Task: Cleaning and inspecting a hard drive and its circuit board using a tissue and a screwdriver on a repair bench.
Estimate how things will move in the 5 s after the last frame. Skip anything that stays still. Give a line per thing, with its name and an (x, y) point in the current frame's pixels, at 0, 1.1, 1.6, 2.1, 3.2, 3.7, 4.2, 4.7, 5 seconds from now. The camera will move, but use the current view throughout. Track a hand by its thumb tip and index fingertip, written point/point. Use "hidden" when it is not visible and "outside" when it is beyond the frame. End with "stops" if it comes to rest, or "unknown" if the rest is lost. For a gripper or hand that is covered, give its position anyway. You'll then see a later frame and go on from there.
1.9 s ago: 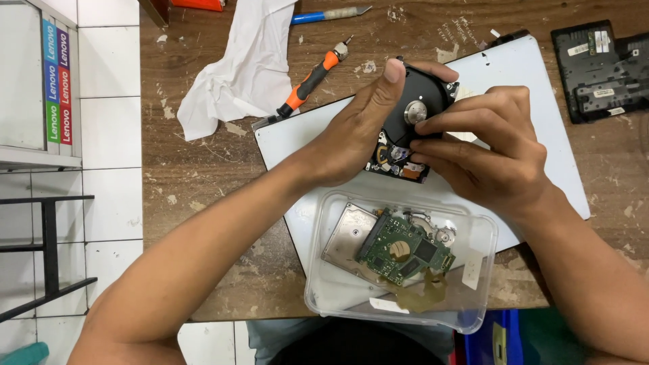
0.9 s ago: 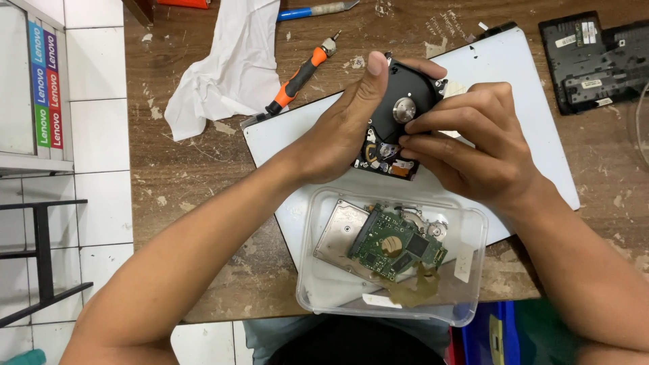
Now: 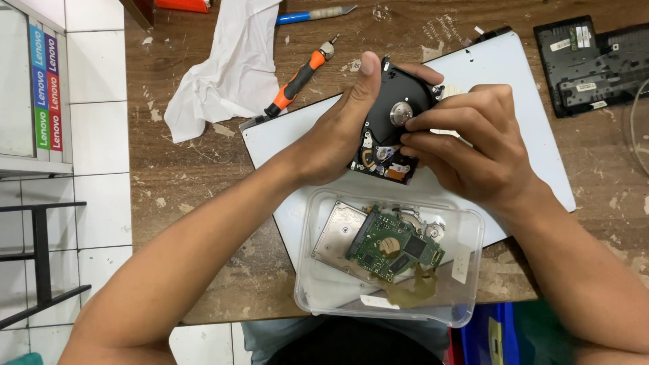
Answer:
left hand: (367, 56)/(438, 85) (363, 56)/(439, 82) (359, 56)/(434, 85) (358, 57)/(432, 85) (356, 69)/(437, 87) (362, 71)/(381, 58) (363, 67)/(436, 84) (349, 62)/(442, 87) (358, 61)/(436, 99)
right hand: (404, 146)/(408, 138) (427, 229)/(413, 216) (407, 223)/(400, 214) (401, 233)/(409, 219) (413, 164)/(423, 129) (413, 148)/(418, 142) (429, 142)/(430, 140) (497, 74)/(503, 80) (393, 52)/(382, 29)

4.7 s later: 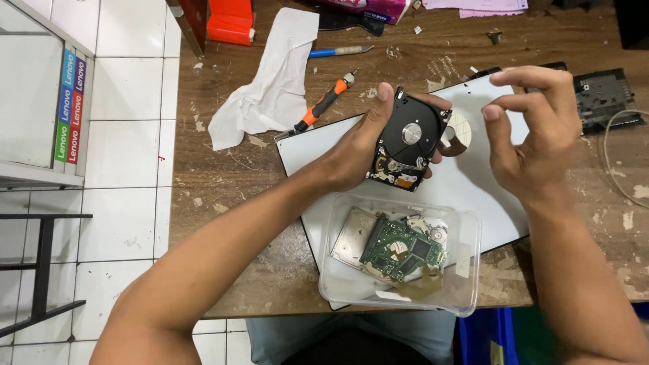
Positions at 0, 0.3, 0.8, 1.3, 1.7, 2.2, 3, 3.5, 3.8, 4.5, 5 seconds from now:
open black hard drive: (408, 142) (408, 146) (397, 143) (396, 141) (399, 140) (407, 143) (406, 145) (407, 147) (407, 145) (401, 155) (407, 153)
white tissue: (272, 87) (272, 87) (272, 87) (381, 115) (471, 139) (434, 137) (413, 139) (414, 143) (443, 123) (426, 146) (422, 143)
left hand: (382, 86)/(448, 110) (386, 86)/(443, 120) (365, 84)/(427, 123) (354, 80)/(437, 102) (359, 77)/(441, 102) (388, 92)/(449, 116) (384, 82)/(438, 128) (386, 89)/(439, 128) (380, 79)/(439, 124) (378, 108)/(412, 108) (382, 96)/(437, 117)
right hand: (492, 101)/(497, 106) (411, 81)/(403, 64) (290, 86)/(241, 77) unknown

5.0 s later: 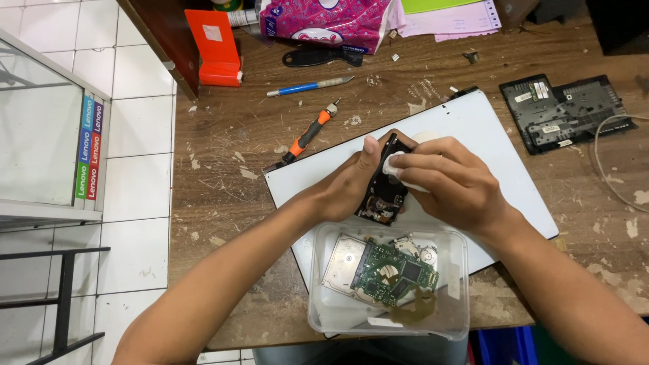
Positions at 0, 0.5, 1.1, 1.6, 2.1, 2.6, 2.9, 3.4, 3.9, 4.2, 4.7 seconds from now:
open black hard drive: (386, 180) (384, 166) (385, 170) (383, 166) (384, 170) (387, 175) (387, 174) (384, 172) stops
white tissue: (399, 170) (421, 176) (405, 190) (414, 183) (423, 177) (428, 185) (428, 188) (439, 186) (420, 196) (419, 197) (412, 203)
left hand: (354, 131)/(415, 143) (341, 116)/(419, 136) (342, 119)/(414, 137) (341, 116)/(416, 135) (343, 120)/(418, 145) (351, 120)/(424, 149) (353, 117)/(426, 146) (343, 115)/(422, 143) (348, 120)/(415, 142) stops
right hand: (396, 163)/(396, 170) (408, 167)/(412, 166) (398, 186)/(389, 189) (406, 180)/(397, 178) (412, 173)/(407, 170) (410, 178)/(406, 178) (408, 181)/(407, 179) (417, 186)/(420, 184) (398, 189)/(401, 191) (399, 190)/(403, 193) (389, 197)/(393, 201)

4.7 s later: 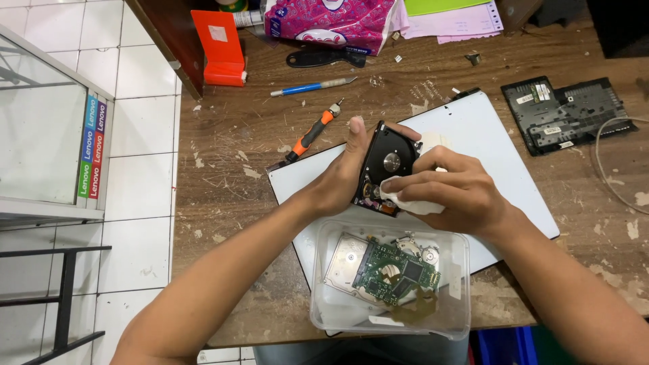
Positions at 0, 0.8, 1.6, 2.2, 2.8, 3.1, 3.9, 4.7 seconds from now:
open black hard drive: (386, 169) (387, 174) (384, 165) (385, 170) (385, 167) (383, 166) (385, 166) (393, 183)
white tissue: (414, 202) (424, 183) (461, 157) (425, 184) (439, 189) (419, 202) (458, 183) (409, 192)
left hand: (349, 120)/(412, 139) (360, 119)/(423, 145) (342, 107)/(417, 136) (352, 116)/(424, 139) (348, 113)/(420, 138) (346, 113)/(415, 135) (348, 113)/(416, 138) (379, 141)/(429, 158)
right hand: (391, 196)/(395, 200) (405, 175)/(406, 177) (433, 142)/(459, 135) (400, 184)/(407, 162) (409, 196)/(423, 179) (401, 198)/(399, 193) (424, 176)/(446, 173) (397, 189)/(400, 188)

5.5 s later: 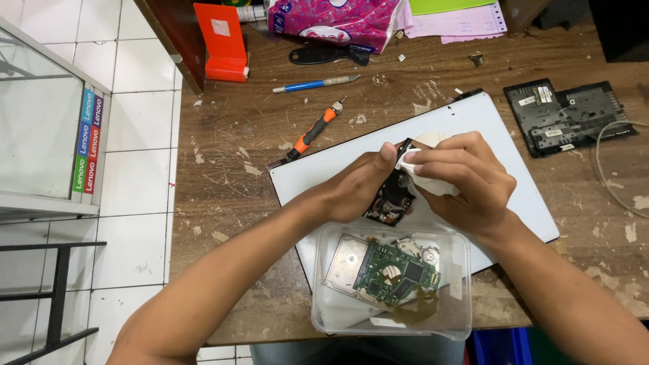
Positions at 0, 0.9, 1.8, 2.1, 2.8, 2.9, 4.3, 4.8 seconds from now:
open black hard drive: (396, 182) (397, 179) (396, 184) (390, 167) (378, 155) (378, 155) (381, 159) (385, 164)
white tissue: (426, 177) (404, 186) (438, 168) (436, 162) (432, 187) (440, 187) (406, 195) (420, 186)
left hand: (385, 143)/(429, 160) (378, 145)/(419, 160) (382, 142)/(430, 152) (368, 134)/(430, 141) (332, 120)/(404, 116) (332, 117)/(405, 114) (342, 117)/(408, 121) (359, 125)/(420, 130)
right hand: (405, 168)/(411, 175) (398, 198)/(394, 199) (414, 154)/(418, 160) (419, 150)/(420, 152) (410, 176)/(412, 180) (415, 176)/(417, 179) (395, 190)/(397, 196) (408, 179)/(406, 181)

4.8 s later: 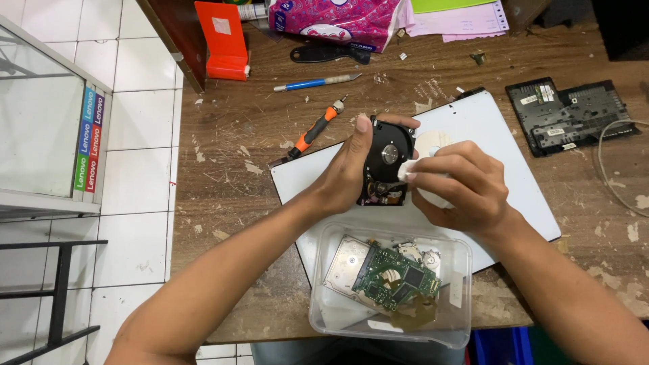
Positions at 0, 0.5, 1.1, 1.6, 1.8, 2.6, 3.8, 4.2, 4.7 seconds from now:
white tissue: (422, 185) (436, 202) (438, 199) (434, 203) (434, 203) (425, 205) (425, 203) (432, 210) (432, 204)
left hand: (361, 122)/(422, 128) (354, 120)/(421, 128) (353, 120)/(420, 128) (348, 117)/(416, 126) (346, 116)/(415, 125) (345, 116)/(414, 124) (344, 117)/(413, 126) (343, 117)/(414, 125) (354, 117)/(414, 126)
right hand: (409, 177)/(407, 179) (419, 184)/(403, 189) (421, 181)/(409, 185) (417, 184)/(406, 188) (419, 182)/(406, 185) (387, 200)/(392, 188) (385, 198)/(394, 188) (394, 205)/(399, 199) (392, 208)/(399, 175)

